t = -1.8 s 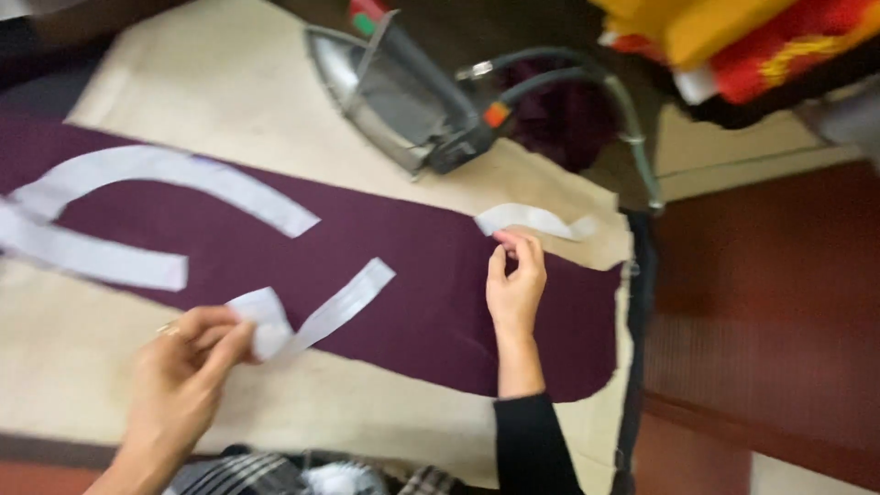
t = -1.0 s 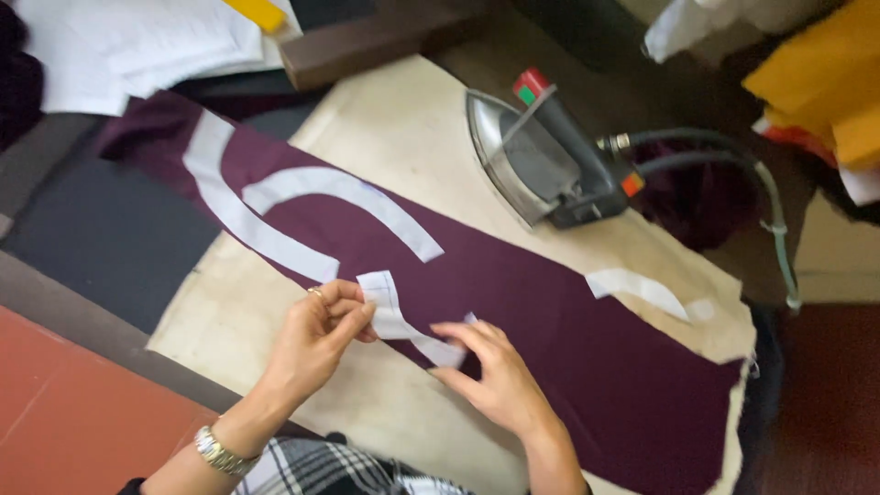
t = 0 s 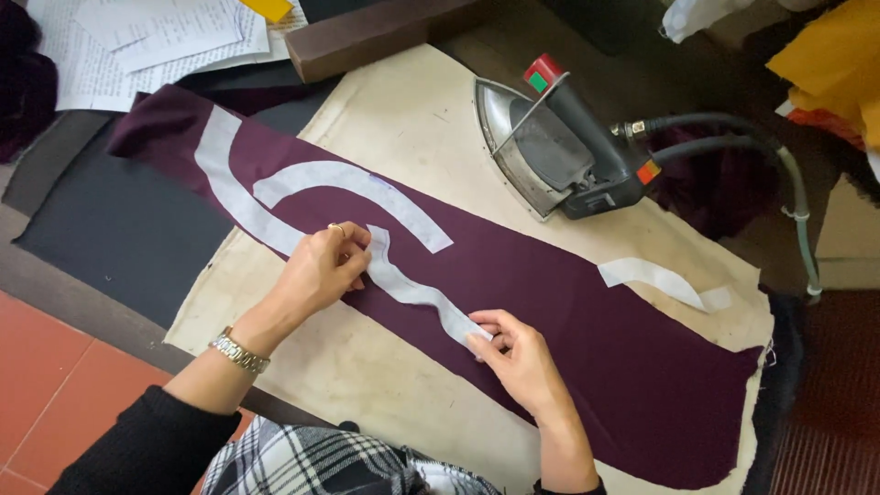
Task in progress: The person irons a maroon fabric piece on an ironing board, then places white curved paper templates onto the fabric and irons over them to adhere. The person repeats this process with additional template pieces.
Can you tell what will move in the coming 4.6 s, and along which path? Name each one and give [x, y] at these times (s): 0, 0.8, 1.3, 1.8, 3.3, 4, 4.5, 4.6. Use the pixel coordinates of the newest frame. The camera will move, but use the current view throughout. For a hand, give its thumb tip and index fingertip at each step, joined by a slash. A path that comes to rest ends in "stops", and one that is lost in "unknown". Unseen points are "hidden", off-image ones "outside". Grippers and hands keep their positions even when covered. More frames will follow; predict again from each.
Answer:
white curved interfacing strip: [418, 294] [410, 320] [411, 321] [406, 319] [398, 317] stops
left hand: [362, 255]/[367, 252] [361, 265]/[363, 257] [368, 253]/[366, 243] [361, 236]/[356, 211] [359, 273]/[350, 284] [356, 277]/[350, 279] [357, 269]/[347, 277] [358, 271]/[345, 273]
right hand: [469, 339]/[467, 323] [492, 344]/[484, 329] [493, 336]/[486, 323] [492, 335]/[487, 321] [479, 332]/[478, 320] [478, 338]/[479, 320] [472, 341]/[474, 331] [472, 342]/[474, 331]

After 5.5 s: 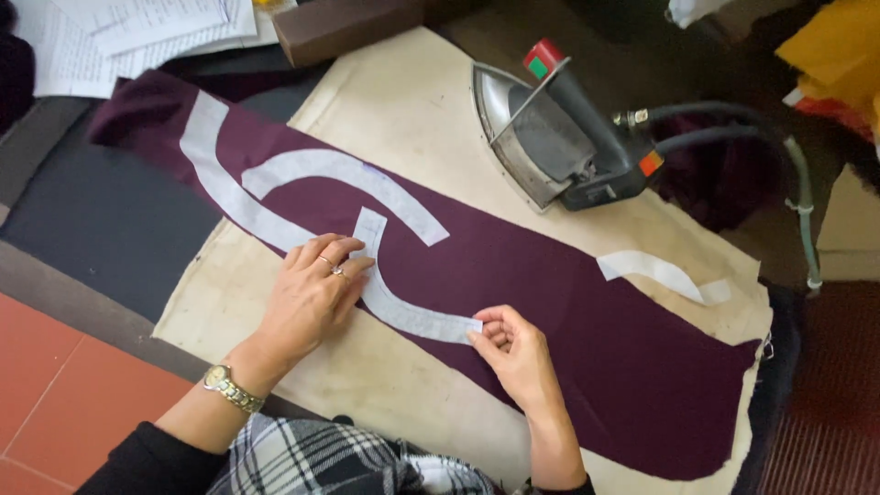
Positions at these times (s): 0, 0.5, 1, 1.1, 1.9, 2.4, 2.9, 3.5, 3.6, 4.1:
left hand: [366, 273]/[368, 257] [346, 290]/[357, 280] [355, 295]/[366, 278] [355, 295]/[367, 278] [359, 291]/[366, 269] [355, 286]/[358, 266] [358, 292]/[363, 272] [347, 290]/[365, 266] stops
right hand: [471, 334]/[475, 323] [474, 333]/[477, 317] [475, 329]/[478, 319] [476, 330]/[480, 320] [489, 330]/[478, 322] [486, 334]/[476, 322] [499, 329]/[490, 317] [492, 328]/[482, 318] stops

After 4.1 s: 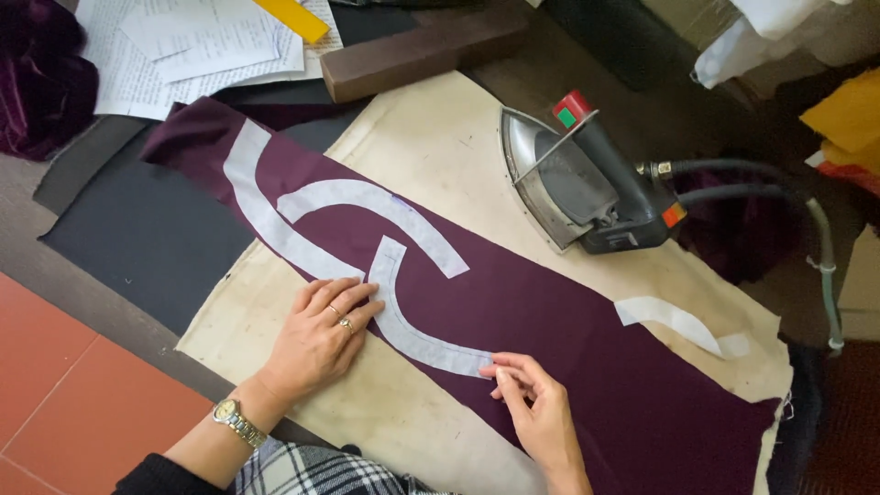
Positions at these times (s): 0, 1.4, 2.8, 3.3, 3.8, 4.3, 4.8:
steam iron with red button: [587, 183] [574, 181] [338, 255] [341, 258] [383, 280] [415, 347] [415, 349]
left hand: [366, 325]/[382, 302] [246, 261]/[247, 232] [214, 228]/[225, 206] [196, 224]/[208, 208] [209, 228]/[221, 214] [215, 227]/[226, 215] [229, 236]/[237, 216]
right hand: [500, 374]/[491, 361] [557, 134]/[570, 160] [323, 267]/[366, 263] [327, 261]/[372, 263] [371, 272]/[412, 276] [386, 358]/[425, 348] [390, 359]/[422, 348]

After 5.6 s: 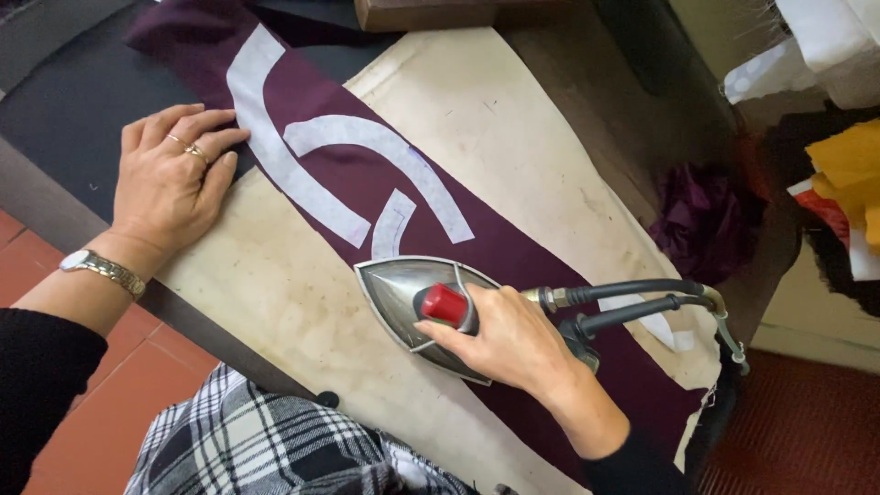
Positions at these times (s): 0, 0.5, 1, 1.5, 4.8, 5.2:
small white arched interfacing strip: [653, 322] [653, 322] [653, 322] [653, 322] [693, 384] [667, 412]
steam iron with red button: [451, 316] [558, 420] [510, 357] [407, 258] [470, 329] [470, 329]
left hand: [232, 150]/[244, 134] [237, 150]/[247, 134] [237, 153]/[243, 130] [229, 147]/[237, 128] [390, 183]/[410, 162] [695, 435]/[685, 399]
right hand: [420, 327]/[450, 325] [543, 429]/[568, 432] [515, 343]/[520, 344] [384, 222]/[425, 249] [727, 394]/[706, 391] [714, 429]/[693, 418]

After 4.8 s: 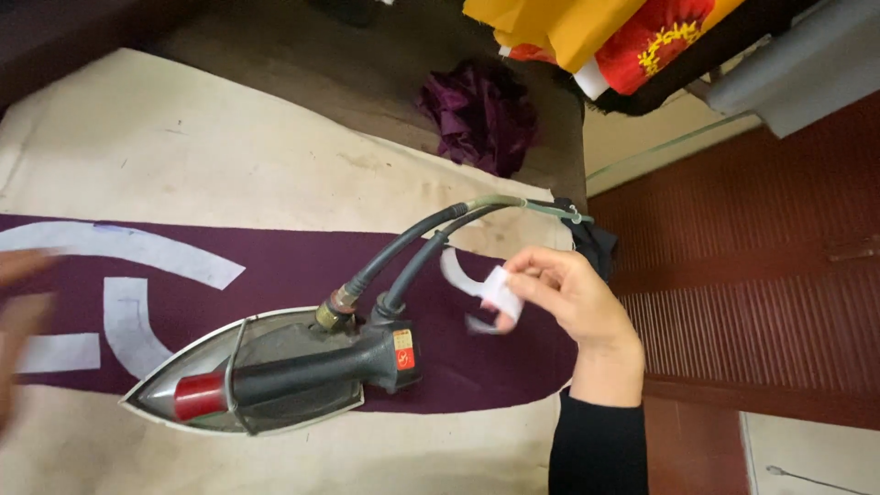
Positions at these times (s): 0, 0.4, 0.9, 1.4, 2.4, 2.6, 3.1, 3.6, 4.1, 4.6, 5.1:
small white arched interfacing strip: [484, 289] [426, 350] [200, 197] [252, 198] [316, 178] stops
steam iron with red button: [282, 371] [282, 371] [282, 371] [282, 371] [282, 371] [282, 371] [282, 371] [282, 371] [262, 378] stops
left hand: [40, 297]/[57, 258] [432, 366]/[439, 324] [177, 167]/[157, 234] [289, 159]/[319, 159] [291, 177]/[299, 165] [297, 175]/[298, 156] [236, 161]/[236, 145] outside outside outside outside
right hand: [505, 282]/[494, 288] [449, 346]/[441, 343] [517, 255]/[481, 265] [413, 187]/[397, 183] [384, 196]/[385, 177] [392, 191]/[389, 177] [423, 190]/[418, 184] [504, 269]/[481, 282] [202, 444]/[268, 381] [186, 453]/[258, 394] [193, 458]/[254, 405]

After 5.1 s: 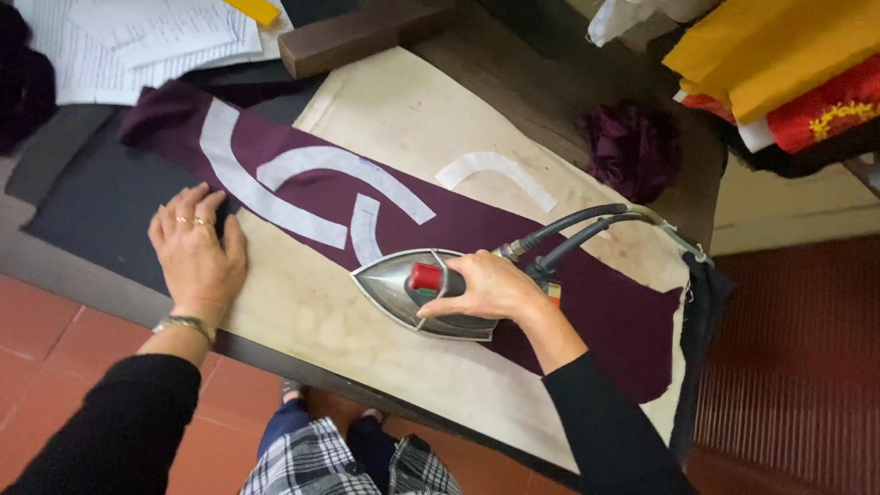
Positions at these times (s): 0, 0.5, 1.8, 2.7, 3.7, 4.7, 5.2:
left hand: [232, 220]/[222, 197] [233, 223]/[218, 195] [337, 216]/[342, 170] [276, 178]/[279, 159] [284, 183]/[291, 173] stops
right hand: [419, 315]/[456, 298] [413, 307]/[451, 296] [411, 315]/[468, 295] [422, 325]/[455, 297] [452, 306]/[457, 299] [441, 312]/[453, 296] [440, 309]/[459, 296]

